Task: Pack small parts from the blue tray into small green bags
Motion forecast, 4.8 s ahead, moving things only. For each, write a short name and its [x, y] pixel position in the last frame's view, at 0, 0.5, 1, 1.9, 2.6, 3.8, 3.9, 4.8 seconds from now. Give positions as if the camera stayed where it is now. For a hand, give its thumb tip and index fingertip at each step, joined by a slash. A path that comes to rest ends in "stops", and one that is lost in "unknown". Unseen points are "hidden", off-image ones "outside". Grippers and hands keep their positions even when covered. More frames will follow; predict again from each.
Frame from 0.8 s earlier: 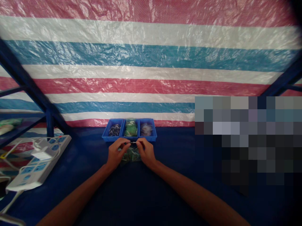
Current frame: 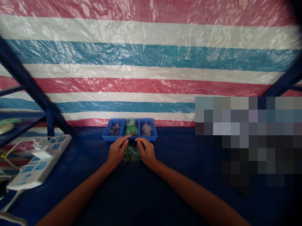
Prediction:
left hand: [128, 142]/[131, 137] [128, 143]/[127, 143] [129, 144]/[129, 141] [130, 145]/[130, 144] [112, 132]/[112, 129] [118, 143]/[116, 145] [118, 143]/[117, 145] [129, 145]/[129, 145]
right hand: [139, 142]/[134, 142] [139, 142]/[134, 142] [136, 143]/[135, 147] [138, 142]/[137, 149] [136, 144]/[134, 150] [135, 144]/[134, 147] [135, 144]/[134, 148] [136, 142]/[133, 142]

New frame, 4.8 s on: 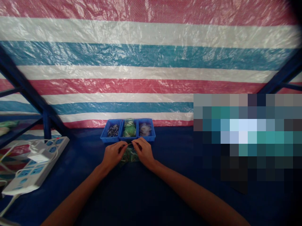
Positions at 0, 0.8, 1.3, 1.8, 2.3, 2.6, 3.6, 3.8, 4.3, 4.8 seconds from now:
right hand: [134, 143]/[131, 143] [136, 142]/[134, 147] [134, 144]/[133, 142] [135, 144]/[134, 147] [135, 145]/[133, 144] [135, 145]/[133, 147] [135, 144]/[133, 149] [136, 143]/[134, 149] [134, 147]/[133, 149] [136, 145]/[135, 151]

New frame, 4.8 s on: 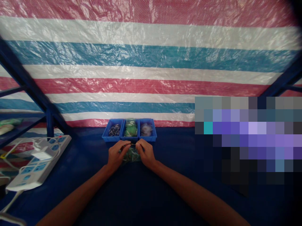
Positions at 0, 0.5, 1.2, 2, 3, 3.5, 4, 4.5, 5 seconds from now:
left hand: [129, 146]/[131, 144] [127, 146]/[128, 150] [127, 144]/[128, 147] [129, 146]/[129, 144] [127, 145]/[128, 147] [129, 147]/[131, 144] [126, 145]/[129, 143] [128, 145]/[131, 139] [127, 143]/[126, 138]
right hand: [137, 144]/[137, 151] [135, 146]/[134, 147] [134, 147]/[133, 144] [136, 144]/[134, 147] [134, 146]/[133, 147] [136, 144]/[132, 146] [138, 143]/[134, 141] stops

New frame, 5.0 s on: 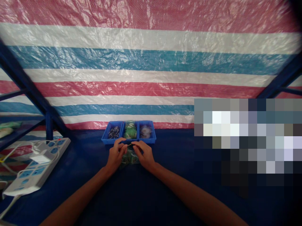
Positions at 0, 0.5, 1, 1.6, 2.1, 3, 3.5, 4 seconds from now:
left hand: [126, 145]/[126, 140] [129, 148]/[129, 145] [126, 145]/[127, 148] [128, 147]/[128, 147] [125, 145]/[126, 147] [126, 147]/[127, 149] [126, 148]/[128, 146] [123, 146]/[126, 138]
right hand: [135, 147]/[131, 144] [135, 146]/[133, 147] [133, 149]/[132, 145] [136, 146]/[135, 150] [133, 149]/[131, 149] [134, 148]/[132, 146] stops

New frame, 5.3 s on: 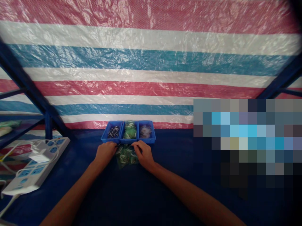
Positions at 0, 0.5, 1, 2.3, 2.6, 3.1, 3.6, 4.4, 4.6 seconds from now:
left hand: [117, 147]/[116, 149] [116, 146]/[115, 147] [123, 147]/[125, 148] [126, 145]/[127, 146] [127, 146]/[127, 149] [125, 145]/[127, 142] [129, 147]/[127, 147] [129, 146]/[128, 141] [128, 144]/[127, 143]

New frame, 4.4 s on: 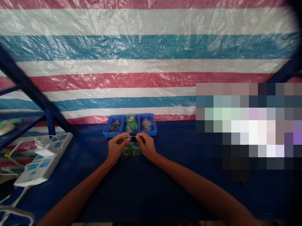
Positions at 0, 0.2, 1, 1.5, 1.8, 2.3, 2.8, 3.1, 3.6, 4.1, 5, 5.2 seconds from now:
right hand: [138, 137]/[136, 139] [136, 138]/[135, 141] [137, 139]/[133, 138] [133, 143]/[131, 143] [137, 138]/[135, 141] [134, 140]/[131, 142] [137, 139]/[133, 136] [134, 142]/[131, 141] [136, 138]/[134, 140] [137, 138]/[133, 136] [136, 139]/[132, 139] [132, 142]/[131, 141]

